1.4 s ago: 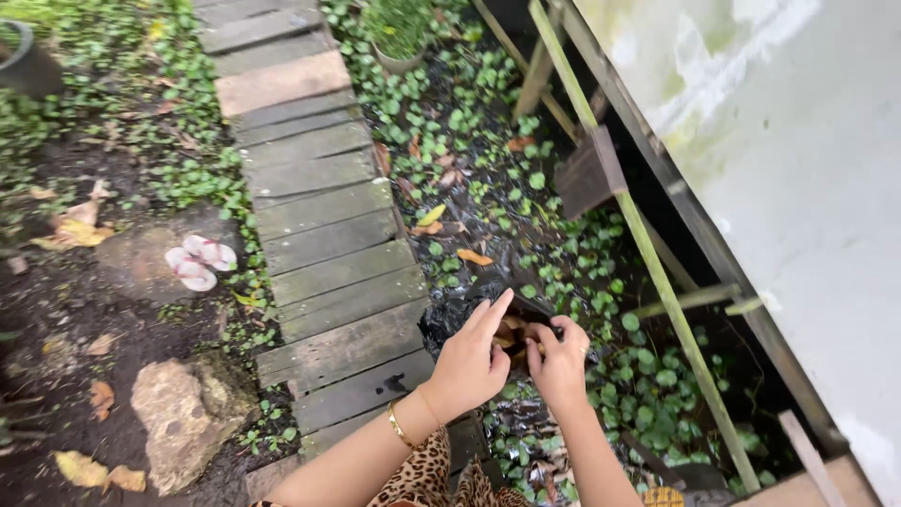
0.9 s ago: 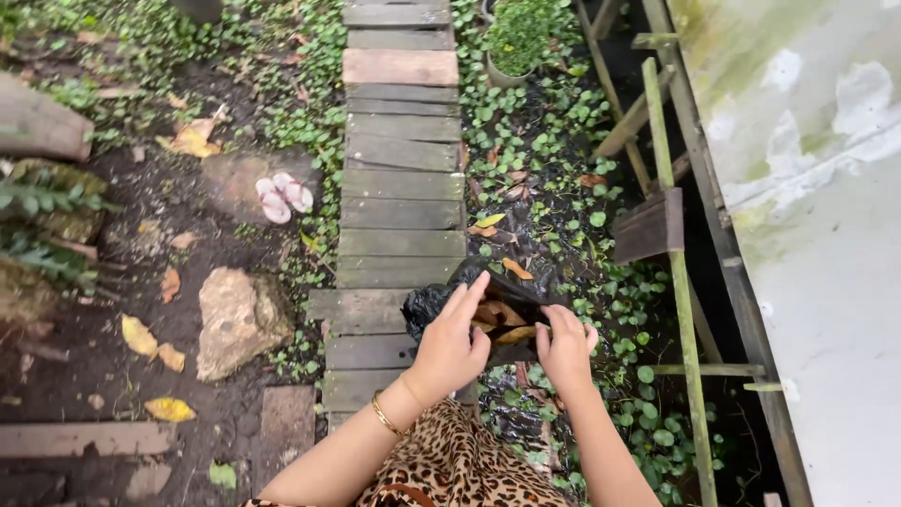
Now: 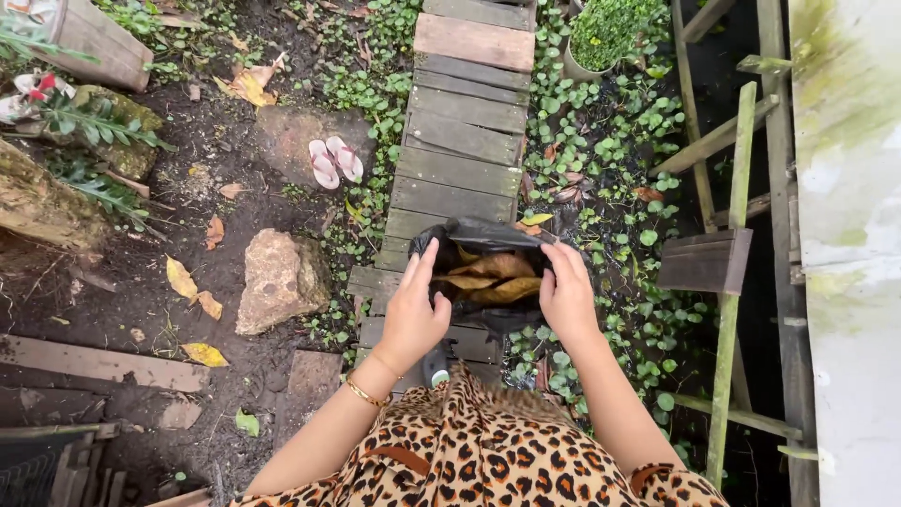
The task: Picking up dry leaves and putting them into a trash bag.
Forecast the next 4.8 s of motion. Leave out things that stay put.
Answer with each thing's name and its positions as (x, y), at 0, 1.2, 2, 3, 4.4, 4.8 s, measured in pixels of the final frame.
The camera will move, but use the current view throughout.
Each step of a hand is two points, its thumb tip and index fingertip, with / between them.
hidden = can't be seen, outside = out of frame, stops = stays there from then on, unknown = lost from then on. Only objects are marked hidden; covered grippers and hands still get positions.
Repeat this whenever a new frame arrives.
black plastic trash bag: (486, 275) (476, 224) (488, 226) (490, 234) (537, 245) (587, 239)
left hand: (438, 295)/(431, 238) (434, 246)/(429, 192) (442, 242)/(443, 184) (438, 253)/(432, 194) (480, 268)/(478, 206) (526, 251)/(531, 189)
right hand: (547, 271)/(547, 247) (536, 227)/(537, 198) (548, 229)/(551, 206) (552, 234)/(552, 212) (606, 255)/(612, 226) (658, 257)/(665, 227)

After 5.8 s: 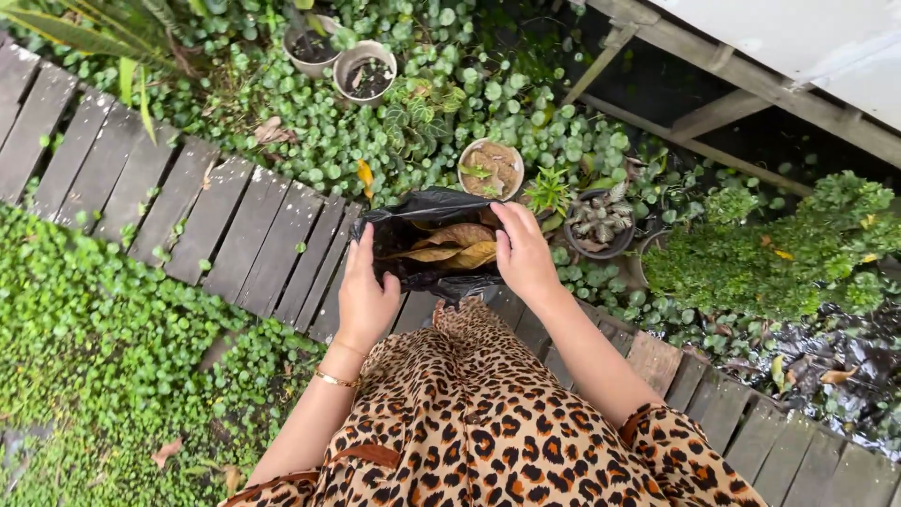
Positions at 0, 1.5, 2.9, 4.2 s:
black plastic trash bag: (436, 242) (476, 164) (465, 185) (463, 181)
yellow-green leaf: (476, 172) (476, 172) (509, 159) (515, 156)
left hand: (386, 276)/(364, 224) (457, 176)/(458, 137) (447, 188)/(458, 158) (450, 186)/(460, 157)
right hand: (499, 233)/(496, 205) (507, 167)/(505, 151) (503, 182)/(503, 174) (500, 178)/(510, 158)

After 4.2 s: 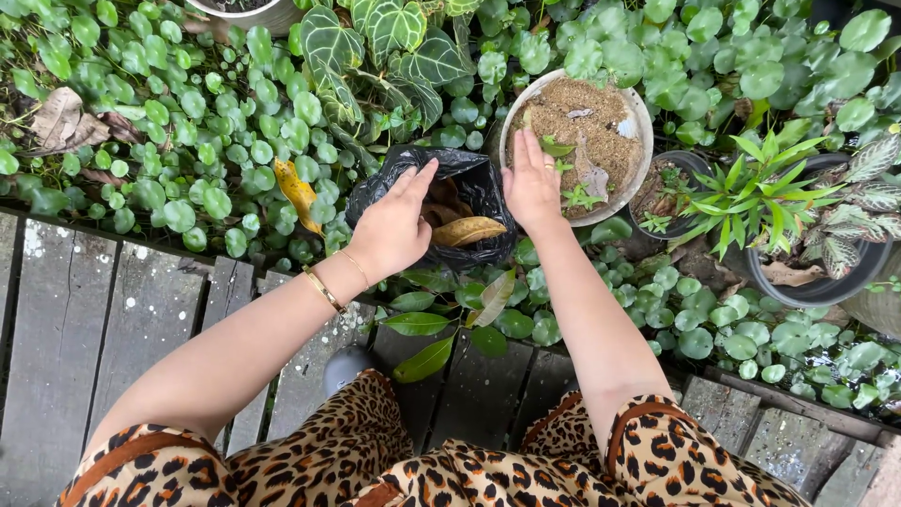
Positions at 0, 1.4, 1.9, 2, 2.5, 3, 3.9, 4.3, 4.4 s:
yellow-green leaf: (552, 145) (447, 204) hidden hidden hidden hidden hidden hidden hidden
pale gray dry leaf: (590, 170) (590, 170) (590, 170) (590, 170) (585, 140) (584, 148) (523, 103) (465, 163) (451, 191)
left hand: (420, 223)/(430, 158) (421, 216)/(426, 149) (422, 215)/(428, 145) (423, 213)/(429, 144) (426, 207)/(433, 139) (427, 210)/(435, 142) (424, 212)/(428, 140) (418, 214)/(419, 144) (418, 214)/(418, 144)
right hand: (507, 171)/(521, 130) (457, 202)/(451, 192) (520, 157)/(514, 150) (544, 154)/(539, 145) (554, 167)/(557, 153) (554, 175)/(556, 156) (537, 144)/(529, 125) (500, 195)/(480, 180) (486, 218)/(465, 205)

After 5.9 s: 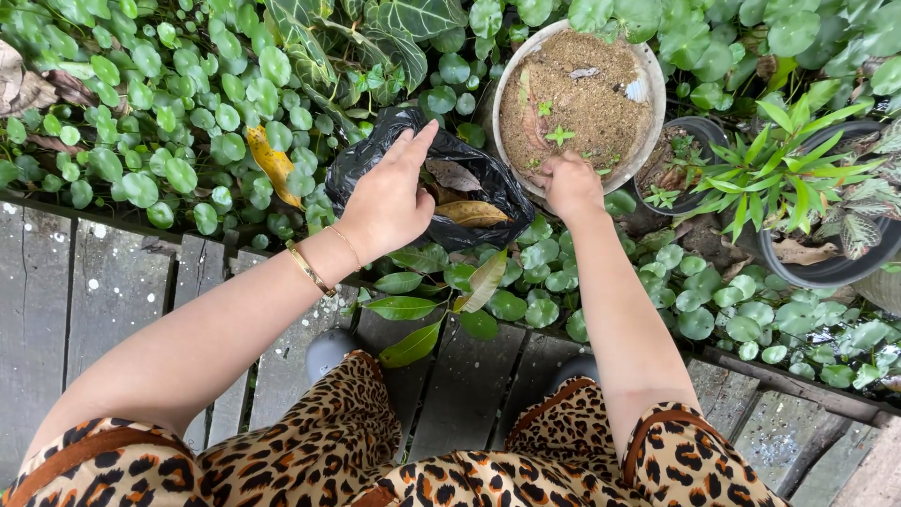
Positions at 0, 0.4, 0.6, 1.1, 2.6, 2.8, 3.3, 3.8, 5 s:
long reddish-brown dry leaf: (531, 118) (531, 118) (531, 118) (531, 118) (527, 116) (527, 116) (528, 118) (528, 122) (505, 115)
right hand: (543, 181)/(545, 172) (551, 185)/(548, 177) (553, 184)/(550, 178) (517, 155)/(527, 152) (534, 168)/(535, 150) (535, 168)/(534, 152) (536, 169)/(537, 150) (540, 170)/(540, 156) (587, 108)/(581, 126)

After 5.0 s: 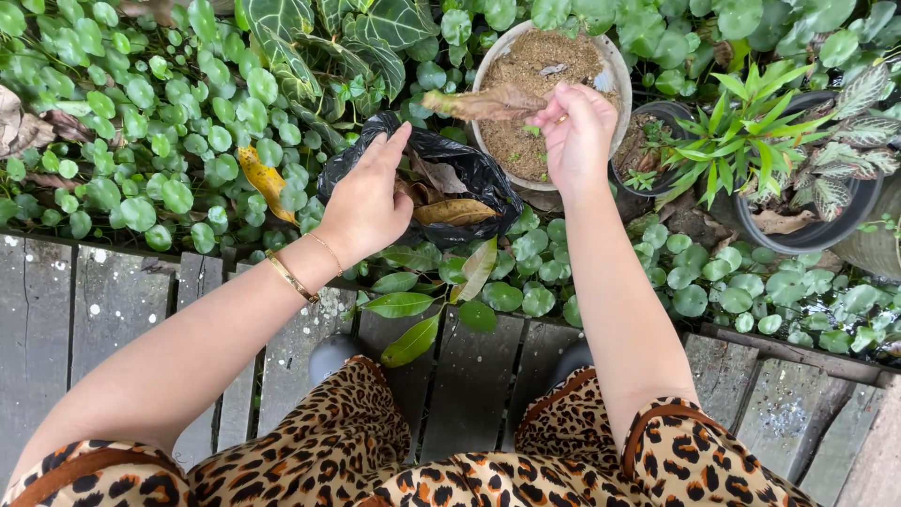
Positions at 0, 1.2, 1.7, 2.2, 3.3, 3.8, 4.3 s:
black plastic trash bag: (429, 180) (419, 183) (438, 185) (613, 255) (630, 245) (634, 244) (641, 234)
long reddish-brown dry leaf: (486, 103) (632, 229) stops
left hand: (398, 196)/(402, 122) (391, 203)/(391, 122) (422, 219)/(436, 129) (575, 269)/(618, 181) (603, 243)/(616, 183) (590, 232)/(599, 175) (594, 226)/(611, 167)
right hand: (564, 85)/(559, 104) (483, 179)/(484, 171) (493, 198)/(493, 195) (633, 248)/(654, 252) (649, 219)/(678, 192) (630, 202)/(633, 195) (619, 190)/(624, 178)

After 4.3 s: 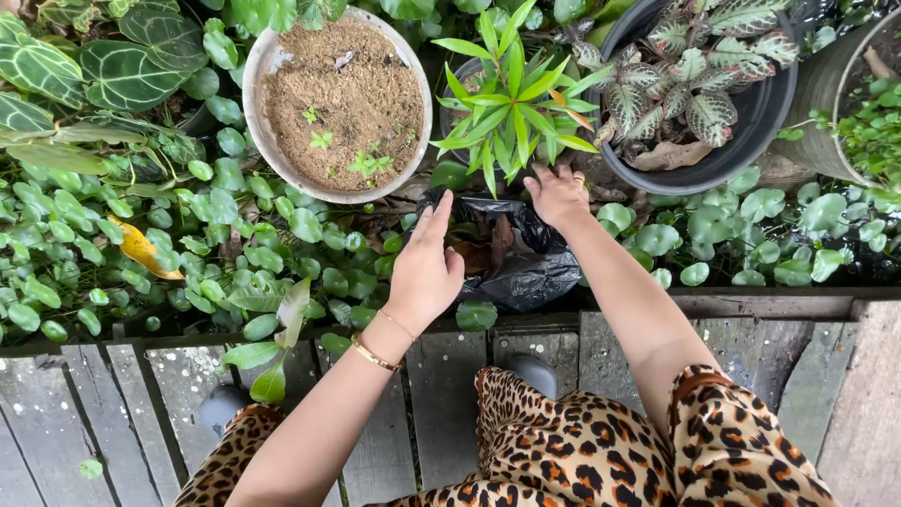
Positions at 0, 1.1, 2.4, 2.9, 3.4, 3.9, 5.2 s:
black plastic trash bag: (500, 251) (494, 250) (551, 267) (562, 256) (552, 245) (532, 241) (552, 248)
twig with wilted leaves: (563, 124) (563, 124) (612, 148) (626, 153) (595, 147) (588, 107) (679, 99)
left hand: (450, 252)/(445, 189) (438, 255)/(426, 191) (488, 255)/(489, 189) (508, 242)/(508, 173) (502, 234)/(503, 165) (483, 238)/(479, 168) (504, 228)/(502, 159)
right hand: (526, 181)/(534, 164) (525, 165)/(543, 157) (645, 181)/(644, 178) (686, 171)/(677, 166) (586, 157)/(596, 133) (543, 133)/(545, 99) (784, 60)/(782, 56)

